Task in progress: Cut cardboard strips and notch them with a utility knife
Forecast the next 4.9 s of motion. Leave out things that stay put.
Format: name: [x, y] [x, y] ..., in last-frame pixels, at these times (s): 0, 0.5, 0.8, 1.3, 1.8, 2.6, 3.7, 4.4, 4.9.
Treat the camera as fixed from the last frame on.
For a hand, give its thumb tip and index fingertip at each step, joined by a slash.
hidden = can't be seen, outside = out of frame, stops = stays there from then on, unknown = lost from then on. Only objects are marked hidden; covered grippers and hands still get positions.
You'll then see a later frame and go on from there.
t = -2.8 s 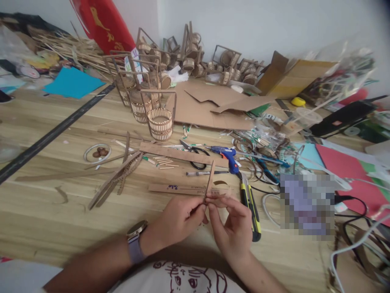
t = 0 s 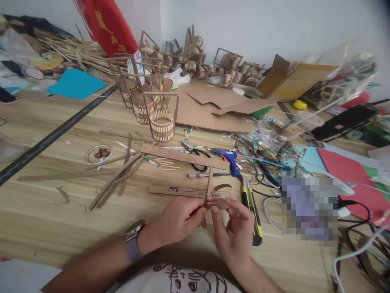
narrow corrugated cardboard strip: [207, 198] [206, 198] [206, 198] [205, 202] [206, 201] [206, 204] [205, 200] [209, 206] [203, 200]
curled brown paper liner strip: hidden hidden hidden hidden hidden hidden hidden [234, 178] [226, 185]
right hand: [215, 207]/[224, 201] [213, 209]/[218, 204] [212, 207]/[215, 198] [219, 201]/[227, 202] [219, 205]/[225, 205] [217, 206]/[222, 217] [207, 208]/[203, 210] [223, 204]/[232, 211] [210, 206]/[204, 198]

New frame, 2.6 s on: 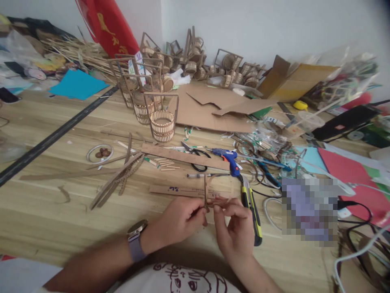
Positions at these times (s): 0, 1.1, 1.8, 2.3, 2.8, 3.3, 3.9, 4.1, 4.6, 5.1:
curled brown paper liner strip: hidden hidden [234, 178] [226, 185] [229, 183] [228, 183] [231, 186] [231, 184] [230, 184] [230, 188]
left hand: [204, 211]/[205, 225] [204, 204]/[199, 220] [207, 212]/[207, 226] [205, 203]/[203, 217] [204, 208]/[204, 222] [207, 204]/[205, 216] [204, 207]/[203, 220] [204, 210]/[203, 225] [206, 205]/[206, 217] [205, 206]/[204, 220]
right hand: [217, 206]/[222, 217] [207, 207]/[203, 209] [223, 203]/[231, 211] [210, 206]/[204, 198] [214, 207]/[213, 203] [211, 207]/[212, 201] [210, 206]/[207, 204] [216, 204]/[219, 202] [211, 207]/[215, 198] [210, 208]/[216, 199]

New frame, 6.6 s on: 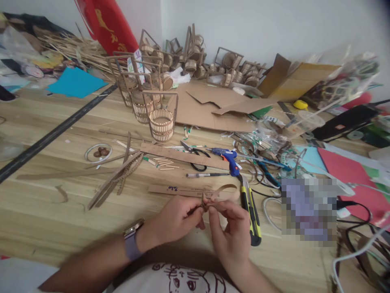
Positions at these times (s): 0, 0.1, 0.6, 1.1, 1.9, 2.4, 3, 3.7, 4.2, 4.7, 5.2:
narrow corrugated cardboard strip: [203, 208] [204, 208] [202, 204] [200, 203] [200, 206] [199, 204] [193, 218] [199, 222] [122, 174] [126, 168] [93, 190]
curled brown paper liner strip: [233, 186] [233, 187] [230, 181] [226, 181] [219, 176] [225, 181] [218, 179] [246, 183] [306, 163] [288, 141] hidden
printed cardboard strip: [190, 191] [190, 191] [190, 191] [190, 191] [190, 191] [190, 191] [190, 191] [190, 191] [190, 191] [190, 191] [200, 194]
left hand: [204, 208]/[204, 223] [204, 210]/[203, 226] [207, 206]/[204, 219] [205, 205]/[204, 217] [208, 205]/[202, 221] [206, 206]/[204, 218] [208, 213]/[203, 229] [179, 216]/[170, 236] [122, 171]/[126, 171] [131, 169]/[134, 163] [168, 192]/[174, 191]
right hand: [211, 208]/[215, 205] [213, 207]/[220, 205] [215, 203]/[222, 200] [208, 207]/[206, 201] [219, 200]/[227, 197] [210, 205]/[208, 199] [227, 190]/[231, 188] [258, 185]/[250, 184] [321, 155]/[311, 153] [293, 141]/[290, 137] [236, 193]/[238, 193]

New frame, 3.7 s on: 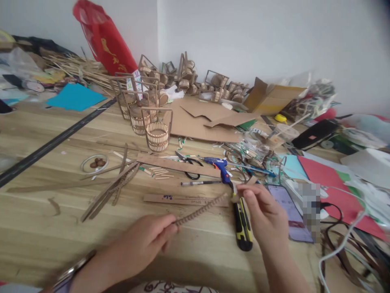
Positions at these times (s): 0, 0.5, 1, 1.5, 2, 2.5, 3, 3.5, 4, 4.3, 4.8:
narrow corrugated cardboard strip: [190, 216] [122, 181] [127, 175] [102, 192] stops
curled brown paper liner strip: [234, 188] [281, 168] [269, 150] hidden hidden hidden hidden hidden hidden hidden hidden
printed cardboard strip: [185, 200] [185, 200] [185, 200] [194, 201] [193, 192] [196, 202] [188, 204] stops
wide plain cardboard strip: [179, 165] [179, 165] [179, 165] [179, 165] [179, 165] [180, 164] [179, 164] [186, 196] [192, 197] [189, 196] [187, 195]
left hand: [174, 221]/[165, 243] [119, 180]/[122, 180] [128, 178]/[131, 173] [163, 201]/[169, 200] [161, 193]/[169, 194] [167, 199]/[172, 196] [135, 180]/[140, 177] [153, 190]/[158, 180] [156, 196]/[162, 192] [154, 193]/[161, 191] [156, 184]/[165, 186]
right hand: [244, 189]/[237, 189] [291, 161]/[284, 160] [273, 150]/[270, 147] [228, 200]/[230, 200] [218, 199]/[210, 199] [204, 177]/[201, 169] [212, 180]/[208, 169] [217, 208]/[211, 197] [223, 207]/[216, 196] [224, 209]/[220, 202] [226, 211]/[221, 211]

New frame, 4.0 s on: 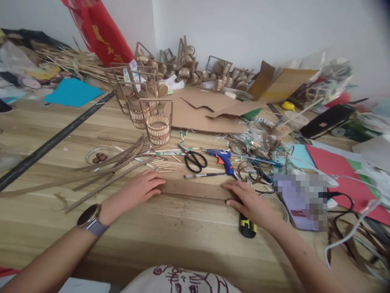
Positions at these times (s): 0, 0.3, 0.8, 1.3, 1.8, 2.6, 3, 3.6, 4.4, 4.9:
left hand: [160, 190]/[165, 185] [157, 187]/[164, 184] [159, 178]/[168, 179] [162, 185]/[171, 179] [163, 190]/[169, 189] [159, 189]/[169, 190] [158, 189]/[168, 190] [154, 188]/[164, 186] stops
right hand: [227, 198]/[220, 188] [228, 200]/[224, 194] [231, 203]/[225, 203] [230, 202]/[229, 206] [228, 198]/[229, 202] [240, 201]/[237, 203] stops

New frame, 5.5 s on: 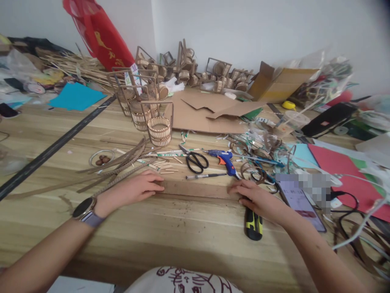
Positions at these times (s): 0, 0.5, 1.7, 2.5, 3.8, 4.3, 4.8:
black and clear pen: [205, 175] [205, 175] [205, 175] [239, 170] [177, 202] [176, 202] [201, 205]
left hand: [155, 190]/[164, 192] [153, 186]/[164, 193] [184, 184]/[203, 193] [200, 194]/[191, 184] [206, 194]/[188, 187] [204, 196]/[180, 194] [172, 186]/[197, 192]
right hand: [242, 200]/[229, 196] [241, 198]/[228, 197] [236, 194]/[231, 200] [231, 174]/[233, 173] [169, 200]/[168, 203] [168, 200]/[168, 202] [190, 201]/[191, 205]

